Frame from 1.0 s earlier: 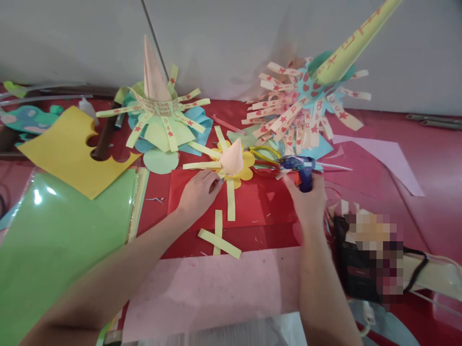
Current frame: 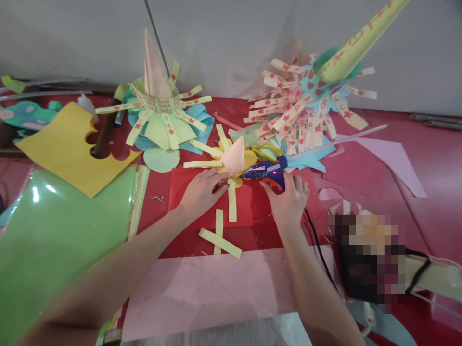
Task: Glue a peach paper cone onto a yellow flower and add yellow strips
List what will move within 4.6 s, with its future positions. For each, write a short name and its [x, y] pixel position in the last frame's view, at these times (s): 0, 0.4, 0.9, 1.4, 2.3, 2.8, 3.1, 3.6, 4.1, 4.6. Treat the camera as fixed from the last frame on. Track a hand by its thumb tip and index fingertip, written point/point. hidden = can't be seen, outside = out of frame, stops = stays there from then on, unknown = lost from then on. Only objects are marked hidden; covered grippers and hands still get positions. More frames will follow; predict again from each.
blue hot glue gun: [270, 170] [267, 172] [269, 171] [270, 171] [271, 170] [308, 165] [338, 166] [315, 167] [319, 171] [319, 171]
yellow paper strip: [232, 202] [232, 202] [232, 202] [232, 202] [232, 202] [232, 202] [232, 202] [232, 202] [234, 211] [234, 211]
left hand: [224, 184]/[229, 178] [225, 184]/[228, 184] [224, 184]/[227, 185] [225, 185]/[227, 185] [224, 184]/[227, 185] [222, 184]/[225, 183] [222, 183]/[225, 183] [221, 183]/[224, 184] [229, 189]/[224, 185] [232, 192]/[226, 193]
right hand: [265, 180]/[279, 172] [265, 181]/[277, 172] [268, 181]/[278, 172] [270, 181]/[279, 171] [265, 182]/[281, 172] [295, 173]/[302, 172] [323, 172]/[328, 178] [303, 175]/[304, 171] [240, 199]/[240, 199] [240, 198]/[239, 198]

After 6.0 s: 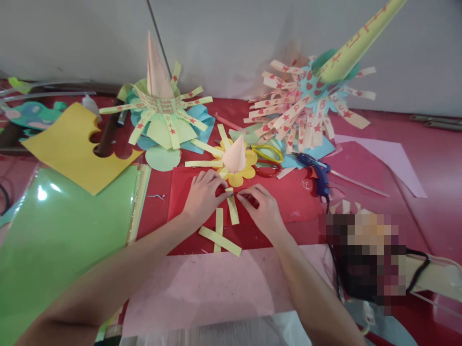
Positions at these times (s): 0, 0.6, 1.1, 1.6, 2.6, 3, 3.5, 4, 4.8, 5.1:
yellow paper strip: [232, 205] [231, 193] [232, 188] [236, 192] [237, 193] [237, 192] [237, 194] stops
left hand: [231, 190]/[224, 188] [226, 181]/[220, 184] [226, 183]/[224, 188] [231, 182]/[228, 185] [235, 181]/[230, 184] [234, 181]/[229, 178] [234, 187]/[234, 178] stops
right hand: [241, 195]/[239, 197] [237, 199]/[238, 200] [240, 197]/[237, 193] [242, 202]/[243, 200] [245, 194]/[241, 192] [245, 194]/[241, 192] [246, 193]/[238, 180] stops

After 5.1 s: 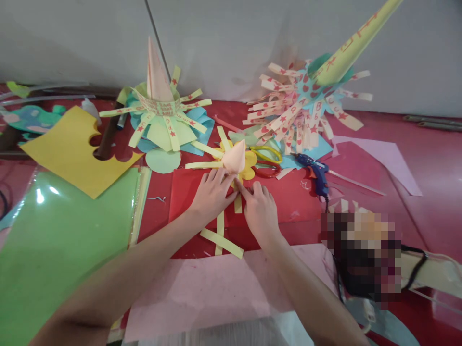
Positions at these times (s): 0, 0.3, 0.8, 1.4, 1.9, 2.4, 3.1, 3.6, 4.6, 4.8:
yellow paper flower with peach cone: [235, 161] [235, 161] [235, 161] [235, 161] [235, 161] [235, 161] [235, 161] [235, 161] [243, 156] [243, 145]
yellow paper strip: [238, 197] [238, 196] [238, 193] [238, 193] [238, 193] [238, 193] [238, 193] [238, 193] [245, 191] [245, 182]
yellow paper strip: [219, 233] [219, 233] [219, 233] [219, 233] [229, 221] [238, 211] [259, 194] [283, 171] [292, 166] [290, 167]
yellow paper strip: [222, 243] [222, 243] [222, 243] [222, 243] [230, 245] [231, 224] [228, 222] [248, 209] [256, 201] [256, 201]
left hand: [233, 188]/[235, 176] [236, 190]/[235, 174] [228, 180]/[231, 178] [233, 223]/[227, 225] [217, 239]/[223, 243] [236, 211]/[227, 218] [226, 215]/[224, 220] [250, 208]/[245, 211] [245, 132]/[244, 135] [240, 126]/[234, 122]
right hand: [250, 195]/[236, 181] [255, 187]/[252, 181] [261, 189]/[268, 213] [266, 190]/[279, 211] [265, 187]/[278, 208] [239, 208]/[241, 205] [271, 182]/[270, 191] [299, 171]/[294, 179] [309, 171]/[303, 176] [305, 171]/[301, 176]

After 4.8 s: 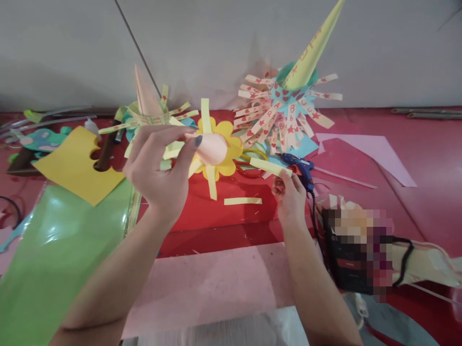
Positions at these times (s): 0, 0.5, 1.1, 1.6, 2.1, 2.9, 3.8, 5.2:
blue hot glue gun: [301, 167] [301, 167] [301, 167] [301, 167] [301, 167] [301, 167] [301, 167] [276, 162]
yellow paper flower with peach cone: [215, 150] [212, 161] [220, 165] stops
yellow paper strip: [212, 182] [188, 192] [199, 188] [193, 189] [188, 189] stops
yellow paper strip: [270, 167] [275, 167] [288, 167] [246, 178] [234, 187] [240, 191] [237, 214] [233, 216]
left hand: [195, 136]/[193, 133] [203, 135]/[206, 135] [216, 145]/[220, 144] [207, 170]/[209, 168] [214, 188]/[213, 190] [225, 205]/[227, 207] [230, 213]/[227, 219] [212, 194]/[217, 191]
right hand: [282, 170]/[281, 175] [288, 168]/[286, 175] [303, 170]/[298, 177] [265, 174]/[263, 186] [248, 181]/[249, 193] [250, 181]/[251, 183] [320, 169]/[317, 168] [271, 178]/[282, 168]

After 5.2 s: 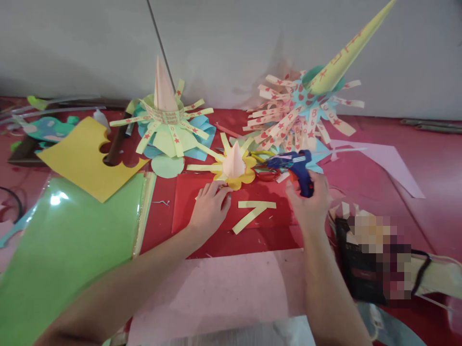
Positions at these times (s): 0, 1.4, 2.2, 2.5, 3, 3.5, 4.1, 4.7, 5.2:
blue hot glue gun: [296, 165] [267, 174] [290, 167] [333, 163] [319, 172] stops
yellow paper strip: [249, 218] [249, 218] [249, 218] [249, 218] [249, 218] [255, 215] [244, 183] [250, 191] [252, 192]
left hand: [227, 195]/[231, 192] [226, 197]/[232, 193] [225, 197]/[232, 192] [225, 197]/[233, 193] [228, 196]/[233, 187] [244, 228]/[244, 221] [237, 194]/[237, 197] [238, 209]/[238, 213] [241, 210]/[238, 211]
right hand: [291, 181]/[302, 172] [275, 187]/[278, 175] [282, 183]/[299, 174] [320, 178]/[335, 175] [321, 180]/[337, 173] [324, 179]/[331, 170] [295, 178]/[282, 176] [255, 186]/[254, 193] [257, 184]/[257, 188]

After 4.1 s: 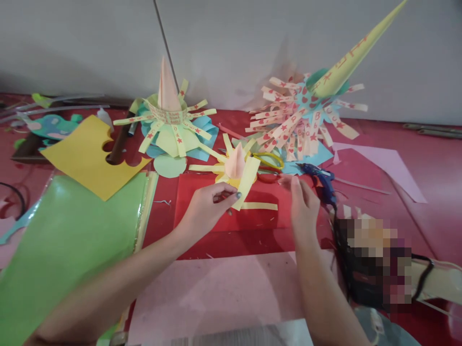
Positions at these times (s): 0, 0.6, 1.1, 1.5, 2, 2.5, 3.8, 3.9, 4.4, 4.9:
yellow paper strip: [246, 184] [252, 192] [253, 193] [252, 195] [242, 201] [236, 200] stops
left hand: [238, 195]/[239, 198] [239, 210]/[239, 214] [242, 211]/[239, 212] [242, 213]/[237, 213] [236, 204]/[234, 210] [233, 202]/[231, 205] [232, 201]/[234, 192] stops
right hand: [297, 180]/[283, 178] [257, 187]/[255, 194] [259, 185]/[258, 189] [262, 183]/[262, 183] [249, 186]/[247, 186] [242, 181]/[239, 183] [240, 180]/[237, 181] [240, 180]/[238, 180] [240, 181]/[239, 182] [248, 179]/[242, 182]

